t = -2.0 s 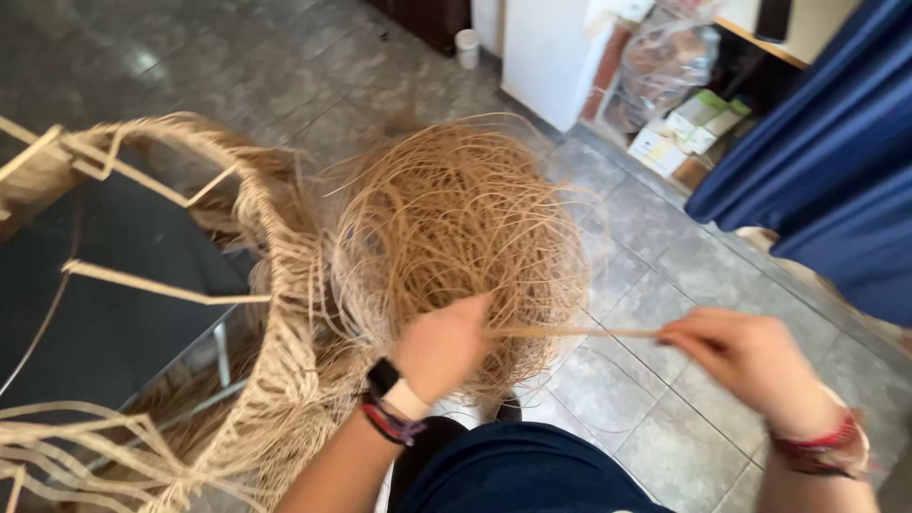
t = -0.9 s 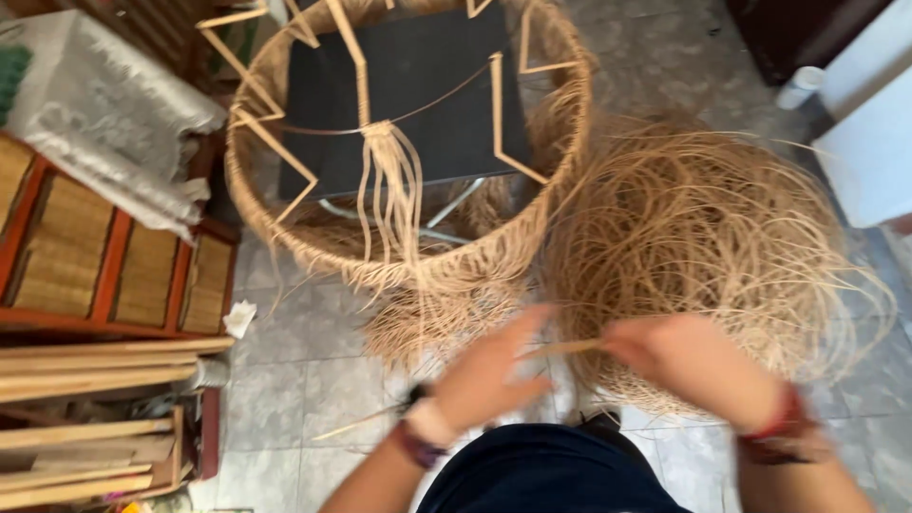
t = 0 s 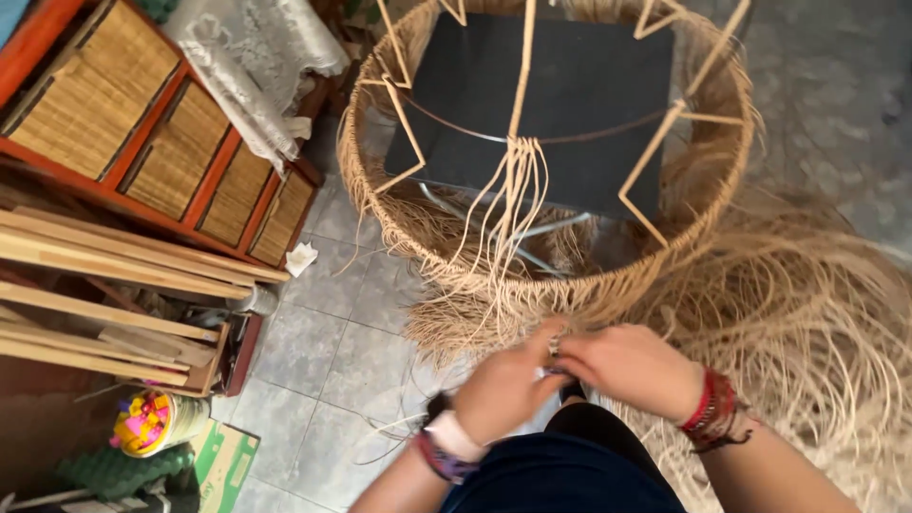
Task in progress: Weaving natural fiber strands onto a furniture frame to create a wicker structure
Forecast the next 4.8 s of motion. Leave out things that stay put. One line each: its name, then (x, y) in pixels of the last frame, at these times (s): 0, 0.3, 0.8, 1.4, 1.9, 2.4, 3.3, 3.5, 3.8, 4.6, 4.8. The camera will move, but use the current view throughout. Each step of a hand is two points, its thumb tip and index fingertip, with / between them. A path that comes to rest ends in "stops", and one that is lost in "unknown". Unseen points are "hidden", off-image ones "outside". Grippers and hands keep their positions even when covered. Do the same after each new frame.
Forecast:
tan fiber strand: (553, 356) (578, 255) (593, 201) (602, 182) (551, 139) (598, 140) (595, 143) (595, 139) (590, 155) (582, 154) (584, 151)
left hand: (552, 376)/(549, 311) (488, 291)/(493, 285) (552, 218)/(557, 214) (561, 191)/(548, 170) (569, 173)/(559, 123) (605, 168)/(602, 172) (607, 158)/(605, 153) (628, 182)/(615, 191) (599, 199)/(599, 182) (611, 189)/(621, 208) (624, 184)/(632, 210)
right hand: (566, 359)/(572, 362) (642, 254)/(657, 259) (644, 186)/(607, 181) (649, 154)/(643, 165) (578, 123)/(577, 128) (615, 172)/(593, 161) (614, 156)/(606, 162) (604, 156)/(604, 155) (601, 156)/(599, 159) (590, 162)/(593, 167) (590, 161)/(586, 163)

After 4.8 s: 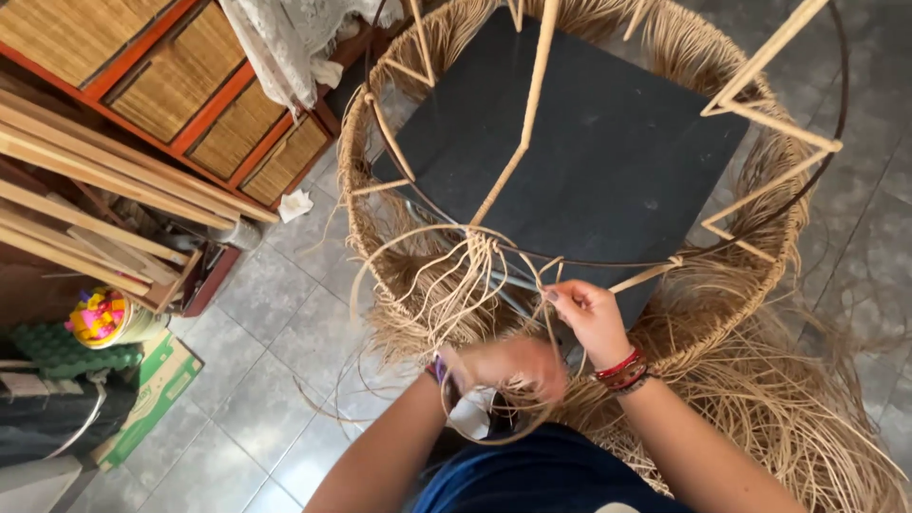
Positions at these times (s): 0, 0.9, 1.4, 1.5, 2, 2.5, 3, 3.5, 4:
tan fiber strand: (540, 284) (529, 289) (525, 281) (525, 281) (522, 278) (519, 274) stops
left hand: (559, 350)/(560, 379) (546, 399)/(522, 412) (537, 358)/(559, 350) (555, 350)/(559, 339) (536, 334)/(548, 356) (531, 313)/(545, 306) (541, 320)/(537, 347) (499, 353)/(494, 355) (516, 286)/(509, 293)
right hand: (546, 292)/(542, 293) (545, 293)/(533, 292) (543, 295)/(531, 288) (539, 296)/(529, 289) (541, 292)/(530, 285) (537, 291)/(526, 284) (532, 291)/(521, 283) (529, 293)/(521, 286) (527, 297)/(521, 288)

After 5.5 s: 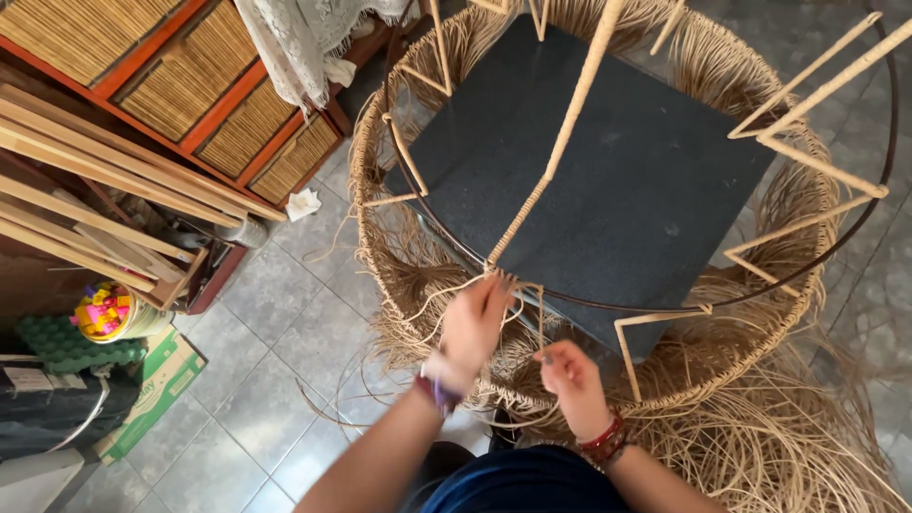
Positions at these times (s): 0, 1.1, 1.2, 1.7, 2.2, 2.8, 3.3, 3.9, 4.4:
tan fiber strand: (540, 313) (496, 313) (496, 313) hidden hidden hidden hidden hidden hidden
left hand: (502, 284)/(511, 303) (479, 356)/(483, 353) (466, 356)/(466, 347) outside outside outside outside outside outside
right hand: (544, 362)/(534, 361) (519, 286)/(534, 284) (519, 294)/(529, 277) outside outside outside outside outside outside

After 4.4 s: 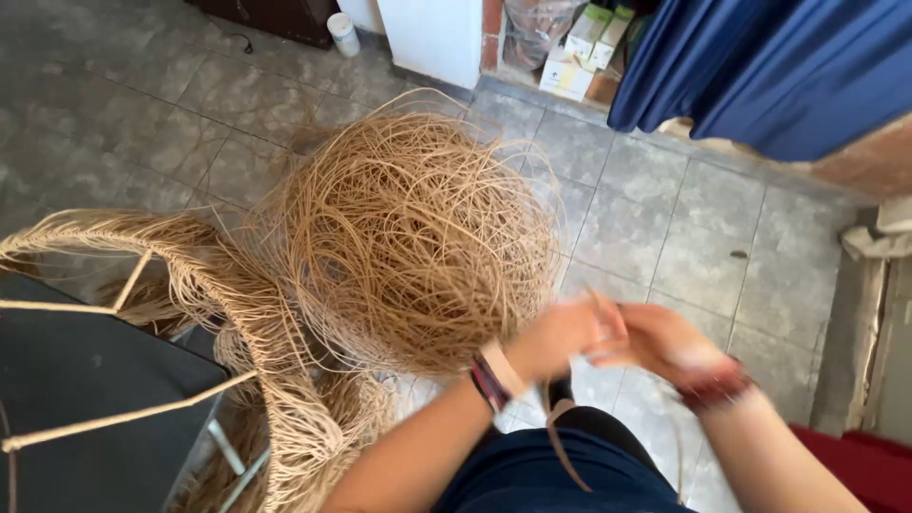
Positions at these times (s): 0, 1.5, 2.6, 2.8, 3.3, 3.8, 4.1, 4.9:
tan fiber strand: (591, 302) (678, 193) (674, 159) (616, 179) (616, 231) (612, 192) (637, 199) (624, 190)
left hand: (607, 334)/(624, 341) (523, 180)/(528, 177) (582, 218)/(585, 235) (638, 213)/(630, 215) (589, 236)/(579, 244) (562, 210)/(571, 219) (499, 167)/(494, 186) (573, 159)/(548, 183)
right hand: (614, 312)/(588, 325) (721, 226)/(698, 252) (724, 191)/(692, 176) (649, 198)/(620, 186) (642, 208)/(622, 195) (661, 205)/(645, 182) (737, 192)/(700, 203) (693, 198)/(657, 204)

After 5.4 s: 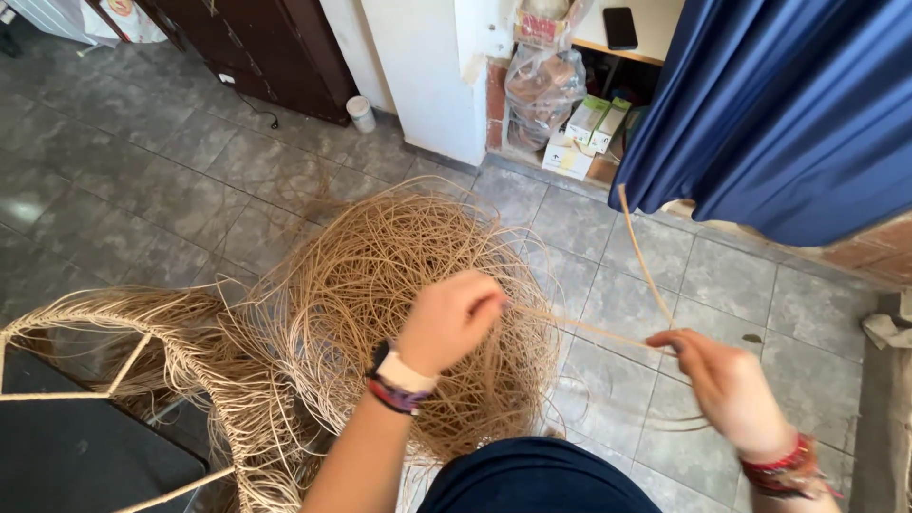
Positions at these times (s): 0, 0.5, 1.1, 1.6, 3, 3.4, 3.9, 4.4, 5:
tan fiber strand: (591, 329) (608, 329) (620, 358) (630, 344) (621, 364) (646, 392) (667, 430) outside outside
left hand: (501, 298)/(500, 312) (549, 308)/(547, 311) (582, 349)/(586, 348) (547, 323)/(546, 317) (559, 319)/(542, 283) (596, 350)/(597, 330) (667, 465)/(609, 407) outside outside
right hand: (681, 344)/(653, 347) (681, 358)/(651, 348) (670, 367)/(647, 382) (712, 370)/(713, 393) (686, 409)/(659, 416) (708, 436)/(680, 440) (720, 445)/(709, 451) outside/(697, 505) outside

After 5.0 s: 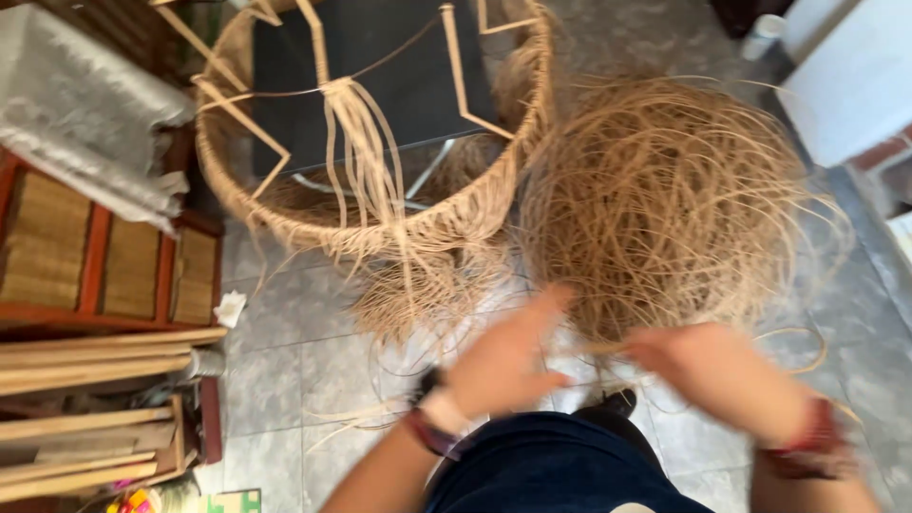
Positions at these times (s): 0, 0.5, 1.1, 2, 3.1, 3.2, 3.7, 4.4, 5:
tan fiber strand: (598, 348) (518, 363) (478, 291) (443, 115) (362, 39) (367, 63) (410, 62) (402, 55) (400, 76)
left hand: (568, 382)/(566, 291) (529, 377)/(521, 321) (414, 328)/(435, 311) (434, 117)/(437, 114) (405, 89)/(389, 58) (395, 87)/(371, 51) (437, 85)/(435, 94) (409, 57)/(401, 57) (421, 103)/(425, 96)
right hand: (639, 360)/(629, 360) (523, 366)/(537, 357) (520, 289)/(520, 290) (464, 116)/(470, 122) (385, 24)/(376, 19) (388, 51)/(391, 51) (427, 74)/(416, 87) (427, 71)/(420, 75) (410, 71)/(406, 76)

